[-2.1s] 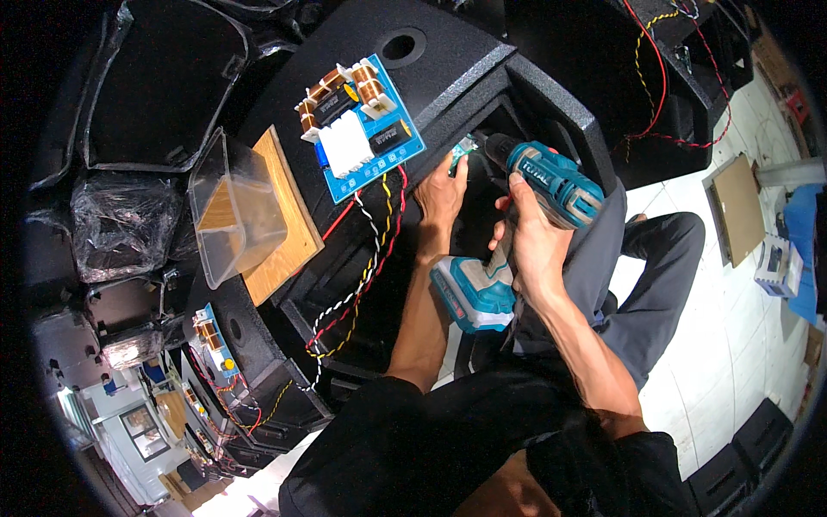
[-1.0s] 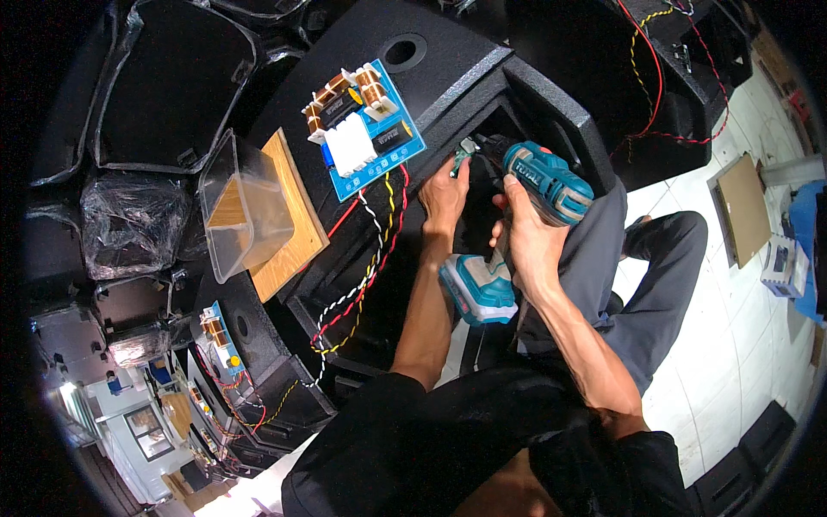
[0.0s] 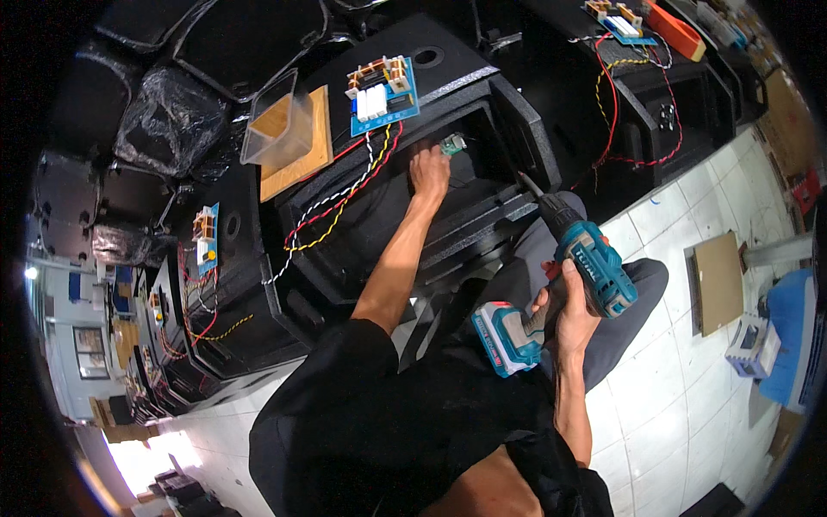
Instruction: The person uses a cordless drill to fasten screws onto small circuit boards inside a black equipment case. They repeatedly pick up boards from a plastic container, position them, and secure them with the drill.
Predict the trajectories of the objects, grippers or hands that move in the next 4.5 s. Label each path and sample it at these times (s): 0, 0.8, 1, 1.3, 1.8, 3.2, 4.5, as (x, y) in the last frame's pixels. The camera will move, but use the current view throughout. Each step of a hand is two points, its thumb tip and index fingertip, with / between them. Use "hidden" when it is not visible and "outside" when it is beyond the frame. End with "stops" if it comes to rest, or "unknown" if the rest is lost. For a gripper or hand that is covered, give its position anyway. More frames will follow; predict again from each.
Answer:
teal cordless drill: (593, 266) (581, 269) (584, 271) (586, 272) (583, 272) (574, 293) (481, 217)
small screw: hidden hidden hidden hidden hidden (444, 200) (439, 162)
left hand: (450, 161)/(439, 154) (292, 140)/(293, 138) (295, 149)/(290, 143) (295, 139)/(292, 138) (282, 130)/(275, 133) (431, 198)/(444, 192) (432, 163)/(440, 165)
right hand: (569, 262)/(567, 255) (561, 270)/(581, 243) (562, 270)/(559, 261) (565, 268)/(562, 262) (561, 269)/(557, 263) (548, 315)/(535, 294) (459, 209)/(454, 213)

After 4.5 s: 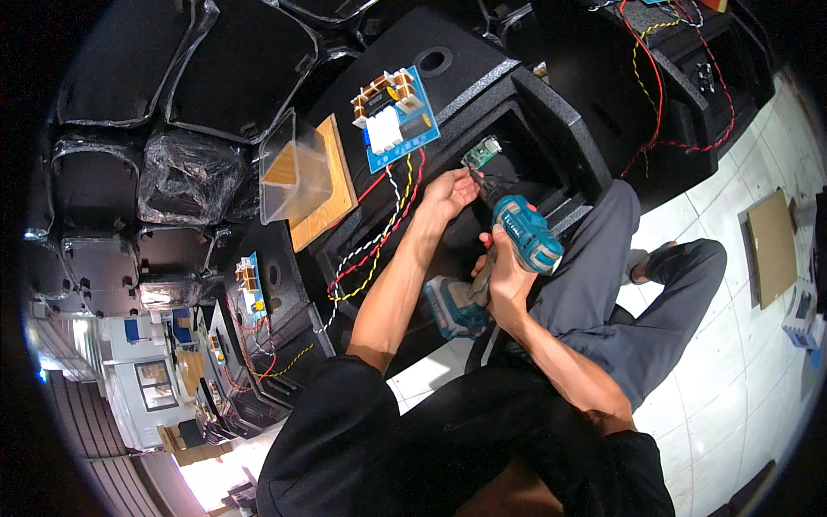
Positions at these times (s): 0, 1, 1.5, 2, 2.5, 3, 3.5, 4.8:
teal cordless drill: (525, 233) (520, 228) (517, 228) (514, 225) (513, 224) (509, 223) (508, 222) (673, 313)
left hand: (464, 168)/(473, 170) (454, 233)/(445, 233) (402, 304)/(393, 308) (409, 307)/(398, 318) (410, 307)/(397, 321) (411, 306)/(398, 320) (411, 305)/(398, 320) (484, 181)/(463, 162)
right hand: (500, 228)/(495, 231) (491, 218)/(488, 227) (486, 222)/(484, 233) (485, 217)/(480, 226) (481, 218)/(481, 224) (478, 217)/(477, 223) (477, 217)/(477, 223) (647, 318)/(643, 313)

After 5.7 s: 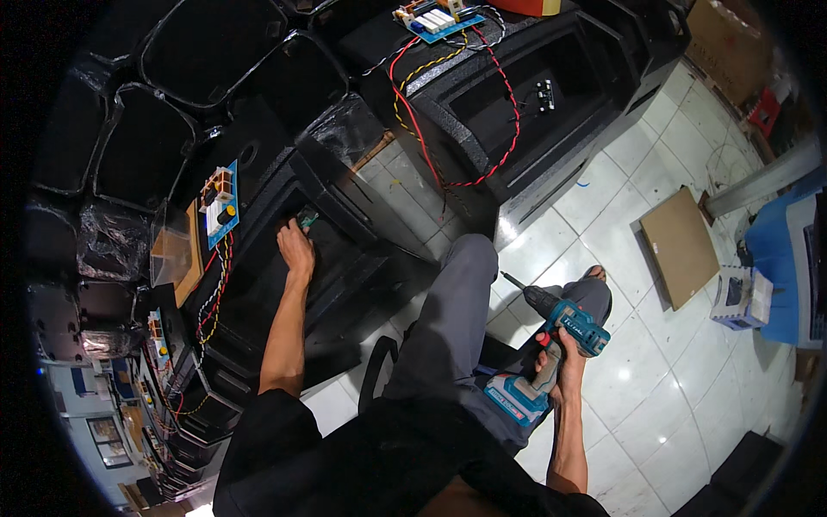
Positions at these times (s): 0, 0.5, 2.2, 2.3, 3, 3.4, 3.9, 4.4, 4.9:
teal cordless drill: (575, 326) (584, 300) (610, 224) (612, 219) (606, 217) (605, 217) (607, 216) (645, 222) (661, 213)
clear plastic container with wooden base: (173, 253) (173, 253) (273, 105) (276, 98) (314, 75) stops
left hand: (303, 232)/(295, 220) (280, 259)/(274, 248) (274, 86)/(230, 106) (282, 80)/(236, 100) (328, 48)/(272, 75) (306, 75)/(300, 74) (304, 97)/(311, 94) (318, 45)/(316, 47) (474, 171)/(487, 168)
right hand: (564, 330)/(556, 328) (582, 299)/(569, 303) (603, 222)/(598, 230) (603, 222)/(598, 230) (599, 218)/(592, 228) (599, 220)/(591, 229) (599, 220)/(591, 228) (643, 231)/(625, 238) (674, 232)/(624, 246)

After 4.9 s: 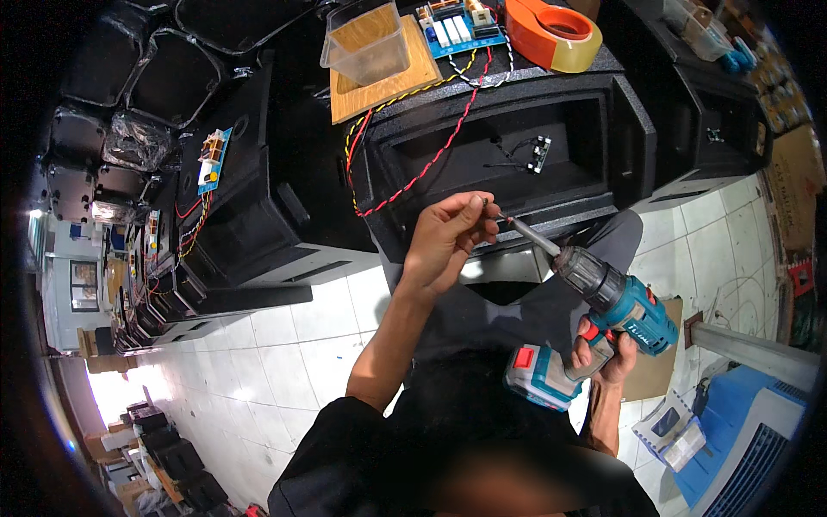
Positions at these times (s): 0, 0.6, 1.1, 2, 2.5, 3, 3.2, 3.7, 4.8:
teal cordless drill: (632, 314) (627, 309) (642, 316) (652, 326) (647, 324) (654, 303) (643, 245) (614, 184) (612, 175)
small green circuit board: (539, 154) (539, 154) (539, 154) (545, 154) (536, 149) (538, 135) (543, 118) (546, 117) (551, 117)
small screw: (503, 216) (504, 216) (547, 199) (586, 208) (577, 210) (588, 176) (591, 129) hidden hidden
left hand: (471, 196)/(488, 196) (493, 210)/(498, 211) (508, 188)/(510, 189) (528, 172)/(546, 141) (517, 167)/(531, 139) (522, 147)/(521, 134) (529, 131)/(521, 123) (530, 133)/(525, 125) (536, 132)/(529, 132)
right hand: (631, 338)/(584, 321) (620, 328)/(581, 309) (636, 330)/(598, 316) (648, 334)/(619, 318) (643, 332)/(612, 319) (646, 305)/(618, 291) (631, 241)/(607, 233) (597, 170)/(589, 171) (594, 161)/(586, 166)

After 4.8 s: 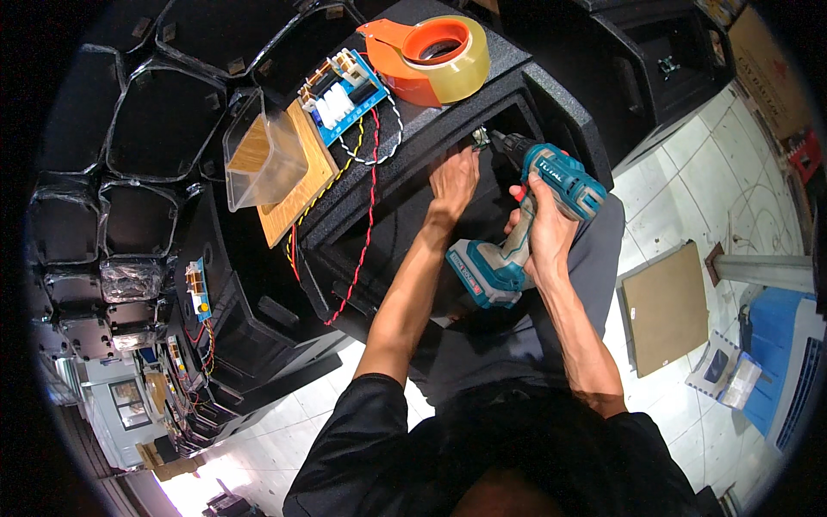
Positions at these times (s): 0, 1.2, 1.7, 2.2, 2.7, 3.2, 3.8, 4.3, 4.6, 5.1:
teal cordless drill: (561, 181) (573, 185) (625, 260) (643, 295) (624, 311) (623, 307) (623, 304) (645, 295) (639, 292) (598, 234)
small green circuit board: (479, 138) (479, 142) (475, 154) (495, 184) (495, 184) (495, 184) (486, 185) (481, 185) (482, 182) (468, 143)
small screw: hidden hidden hidden (558, 196) (498, 210) (498, 207) (510, 208) (546, 184) (538, 185) hidden
left hand: (475, 153)/(469, 155) (479, 159)/(474, 154) (479, 160)/(466, 143) (474, 184)/(476, 170) (476, 196)/(472, 180) (481, 197)/(478, 181) (500, 194)/(501, 178) (468, 204)/(468, 172) (471, 195)/(470, 172) (457, 158)/(451, 150)
right hand: (535, 176)/(530, 180) (546, 178)/(542, 180) (601, 259)/(599, 248) (622, 300)/(615, 284) (596, 328)/(581, 308) (600, 319)/(583, 302) (601, 314)/(582, 302) (628, 301)/(614, 285) (620, 299)/(606, 284) (576, 236)/(573, 221)

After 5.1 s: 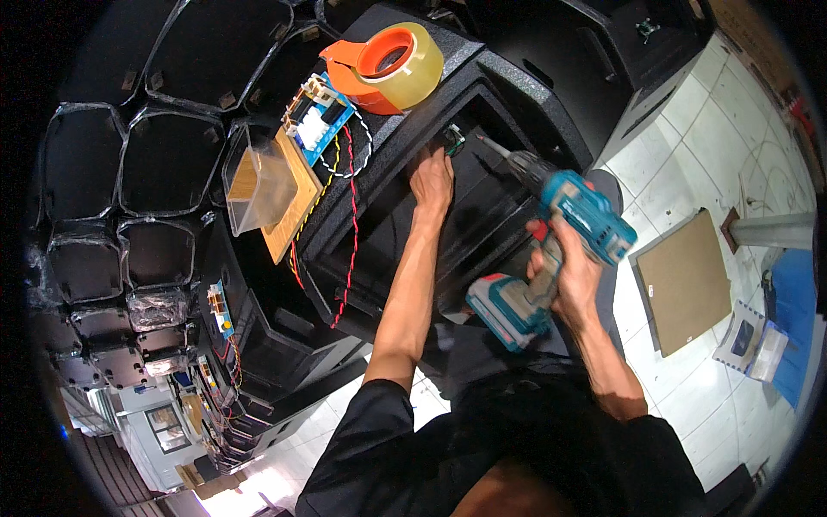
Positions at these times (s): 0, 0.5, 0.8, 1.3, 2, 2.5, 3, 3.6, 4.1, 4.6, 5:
teal cordless drill: (584, 215) (540, 162) (536, 160) (534, 160) (524, 156) (525, 153) (521, 150) (510, 146) (508, 142) (510, 138) (522, 135)
left hand: (447, 156)/(440, 149) (452, 151)/(447, 146) (454, 150)/(451, 149) (457, 157)/(455, 153) (453, 151)/(449, 137) (454, 151)/(449, 131) (453, 152)/(447, 131) (458, 146)/(450, 144) stops
right hand: (559, 219)/(558, 204) (508, 165)/(510, 165) (505, 164)/(502, 168) (503, 163)/(500, 169) (491, 158)/(491, 164) (490, 158)/(494, 160) (485, 154)/(491, 154) (477, 151)/(479, 164) (477, 150)/(481, 161) (479, 145)/(479, 156) (493, 150)/(497, 150)

